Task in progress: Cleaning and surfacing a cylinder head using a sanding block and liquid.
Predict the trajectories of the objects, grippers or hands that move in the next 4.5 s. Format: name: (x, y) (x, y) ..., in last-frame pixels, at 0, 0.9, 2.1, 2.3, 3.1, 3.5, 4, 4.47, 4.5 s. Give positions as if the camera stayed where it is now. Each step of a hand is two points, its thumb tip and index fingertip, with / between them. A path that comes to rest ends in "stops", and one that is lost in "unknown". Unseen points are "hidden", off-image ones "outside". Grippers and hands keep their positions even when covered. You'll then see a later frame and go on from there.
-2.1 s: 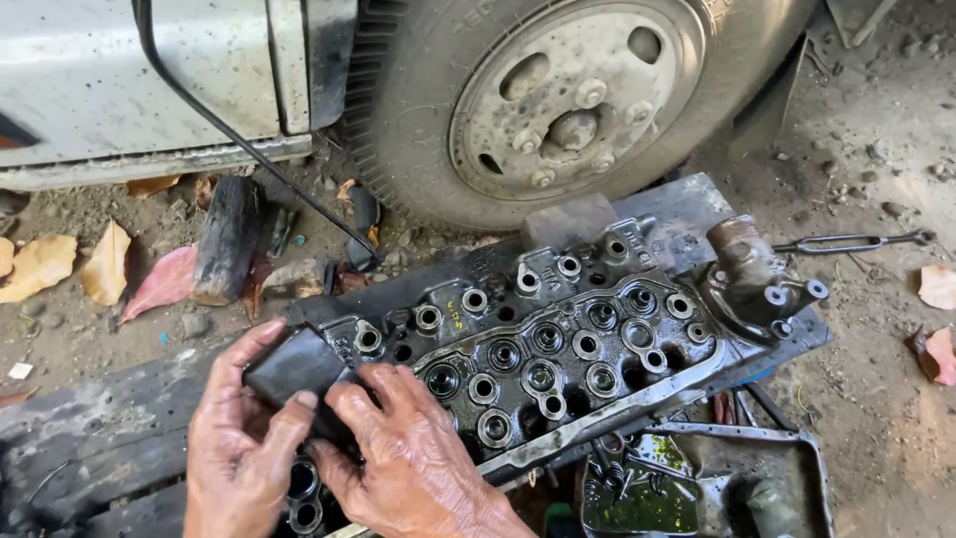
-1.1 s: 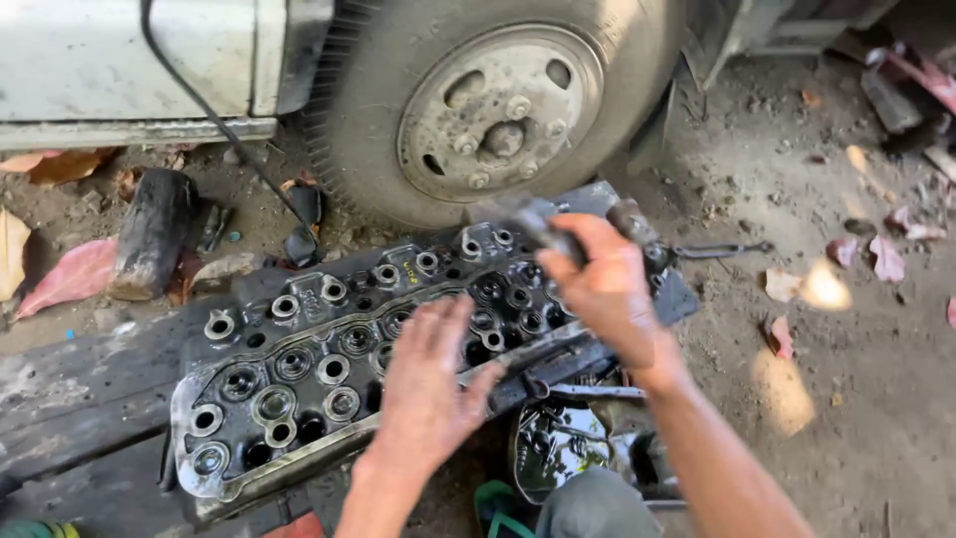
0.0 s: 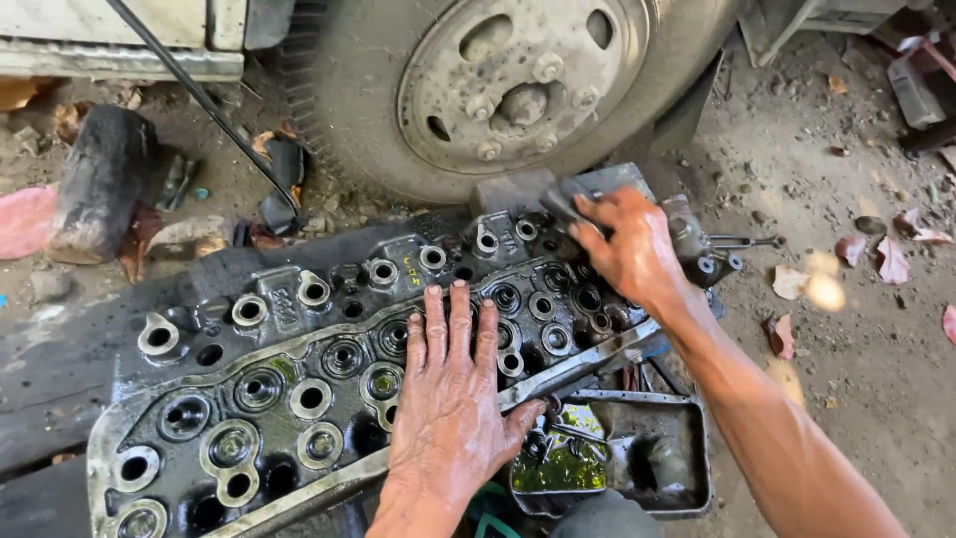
dark sandpaper-wrapped sanding block: (574, 208) (567, 192) (588, 217) (572, 199) (586, 223) (585, 223) (563, 194) (576, 210) (583, 215)
right hand: (579, 232)/(581, 207) (570, 214)/(576, 189) (598, 241)/(599, 211) (584, 225)/(581, 193) (600, 251)/(597, 223) (599, 251)/(597, 224) (572, 219)/(574, 189) (592, 236)/(593, 205) (599, 243)/(599, 211)

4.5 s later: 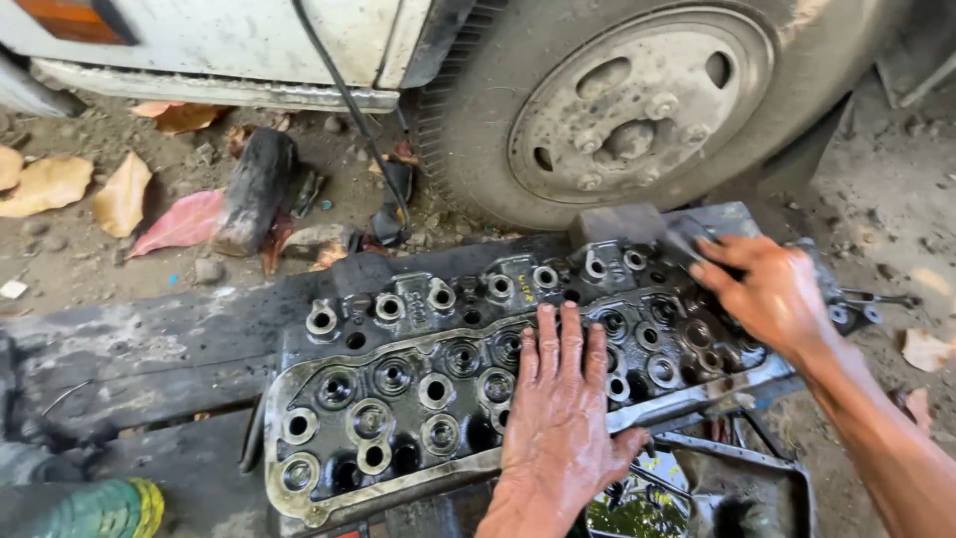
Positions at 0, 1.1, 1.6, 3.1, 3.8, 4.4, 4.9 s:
dark sandpaper-wrapped sanding block: (689, 247) (688, 251) (673, 229) (669, 222) (675, 222) (692, 249) (686, 246)
left hand: (638, 438)/(589, 329) (634, 439)/(584, 330) (638, 435)/(588, 329) (634, 449)/(584, 348) (628, 448)/(585, 344) stops
right hand: (705, 276)/(706, 244) (702, 282)/(704, 249) (683, 253)/(691, 225) (681, 247)/(682, 221) (686, 247)/(686, 216) (707, 278)/(711, 250) (701, 275)/(699, 249)

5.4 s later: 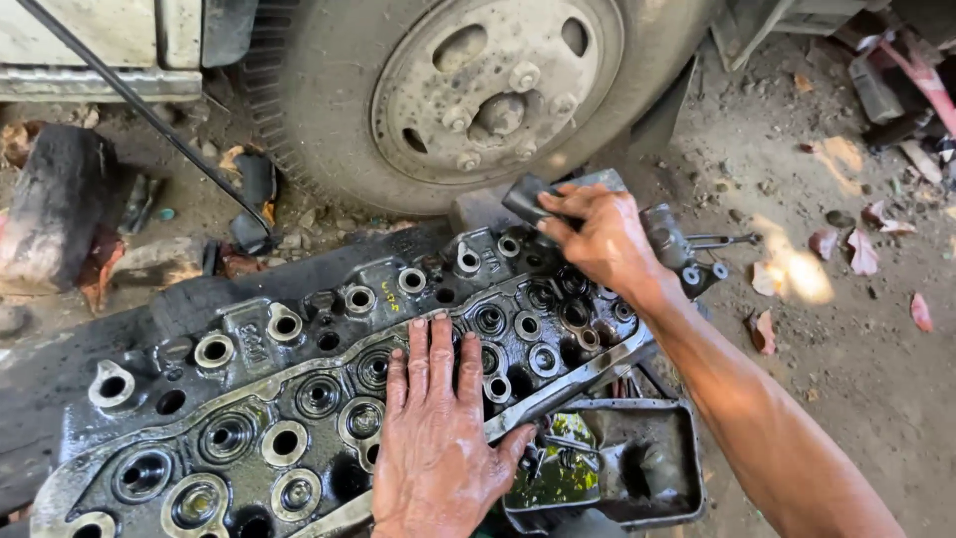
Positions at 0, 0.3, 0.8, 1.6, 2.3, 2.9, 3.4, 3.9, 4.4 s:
dark sandpaper-wrapped sanding block: (535, 203) (548, 216) (539, 206) (547, 209) (543, 213) (535, 208) (571, 212) (565, 236) (551, 204)
right hand: (550, 228)/(546, 200) (562, 245)/(563, 211) (555, 233)/(554, 201) (563, 237)/(562, 205) (558, 236)/(559, 208) (552, 231)/(551, 199) (584, 238)/(583, 206) (583, 265)/(579, 237) (564, 226)/(569, 201)

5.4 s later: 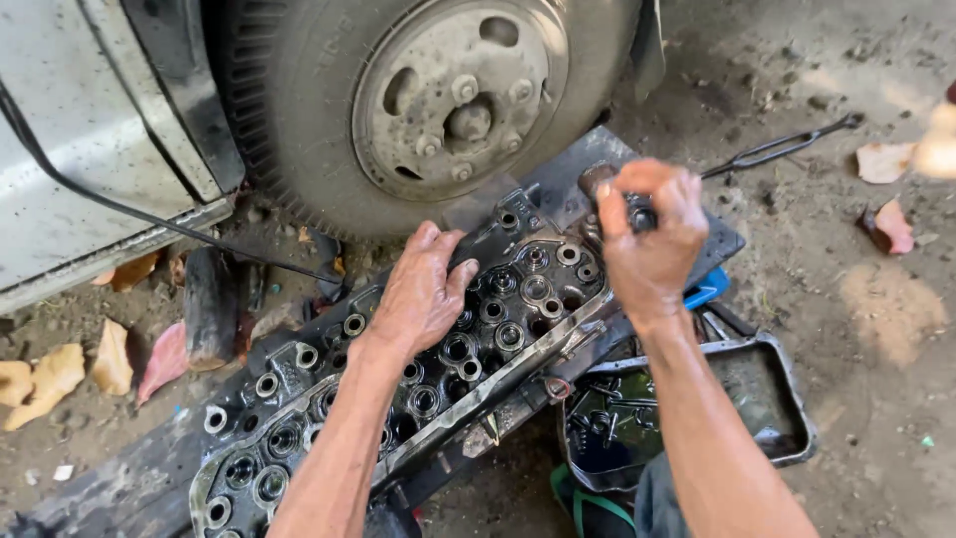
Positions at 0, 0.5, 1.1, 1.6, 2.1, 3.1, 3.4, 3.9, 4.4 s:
dark sandpaper-wrapped sanding block: (499, 224) (494, 243) (508, 230) (490, 240) (468, 261) (456, 280) (482, 263) (442, 289) (426, 298)
left hand: (473, 267)/(469, 240) (489, 264)/(495, 218) (499, 245)/(515, 208) (475, 262)/(491, 220) (478, 271)/(495, 232) (444, 303)/(465, 257) (468, 285)/(487, 244) (430, 313)/(443, 262) (414, 322)/(426, 271)
right hand: (606, 182)/(616, 191) (586, 181)/(604, 179) (588, 179)/(599, 180) (585, 181)/(596, 182) (593, 183)/(603, 184) (570, 184)/(590, 200) stops

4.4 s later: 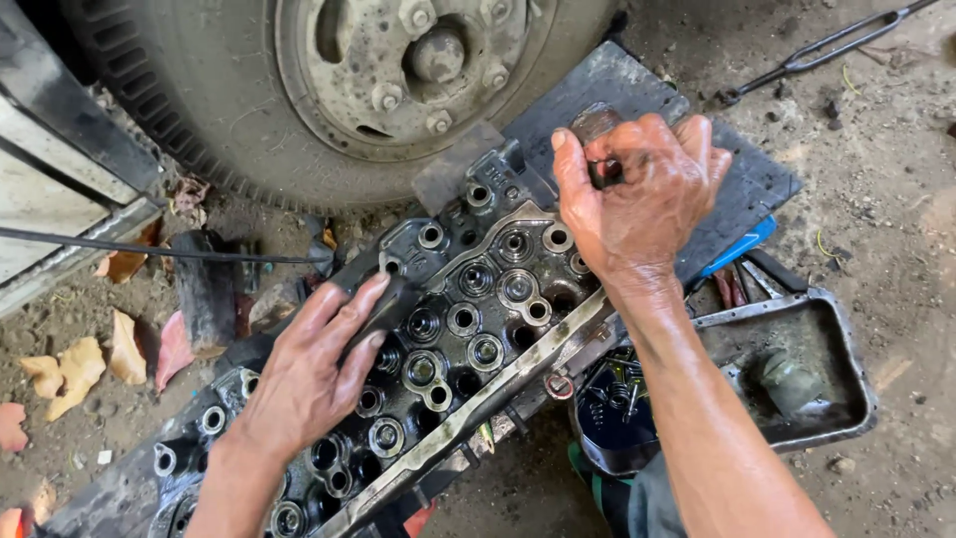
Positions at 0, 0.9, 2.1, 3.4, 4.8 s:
dark sandpaper-wrapped sanding block: (385, 309) (510, 203) (453, 245) (409, 286) (489, 218)
left hand: (375, 339)/(381, 277) (490, 230)/(511, 168) (442, 280)/(457, 214) (400, 304)/(414, 249) (472, 246)/(486, 182)

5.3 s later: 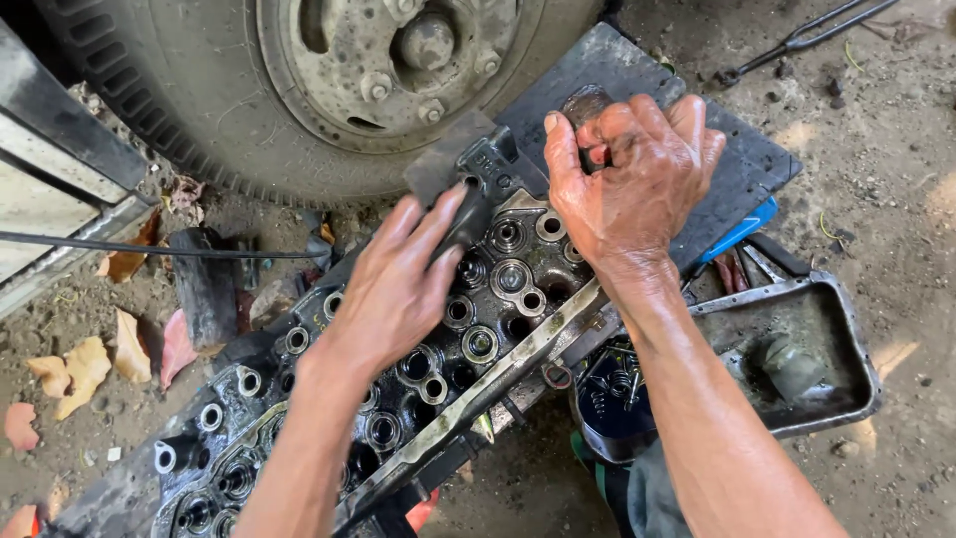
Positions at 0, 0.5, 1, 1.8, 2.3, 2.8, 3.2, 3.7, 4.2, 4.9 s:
dark sandpaper-wrapped sanding block: (465, 224) (398, 281) (380, 297) (385, 294) (374, 303) (404, 269) (343, 303) (336, 338) (400, 271) (335, 340)
left hand: (447, 257)/(458, 190) (384, 315)/(392, 249) (366, 332)/(370, 264) (375, 326)/(379, 259) (361, 336)/(369, 270) (394, 297)/(401, 236) (325, 335)/(333, 273) (337, 365)/(302, 367) (393, 292)/(374, 278) (320, 351)/(315, 346)
right hand: (553, 117)/(584, 157) (552, 120)/(580, 152) (542, 114)/(577, 158) (556, 119)/(587, 144) (544, 115)/(586, 147) (544, 112)/(586, 146) (556, 111)/(603, 158) (405, 325)/(337, 299) (417, 285)/(396, 270) (379, 314)/(354, 308)

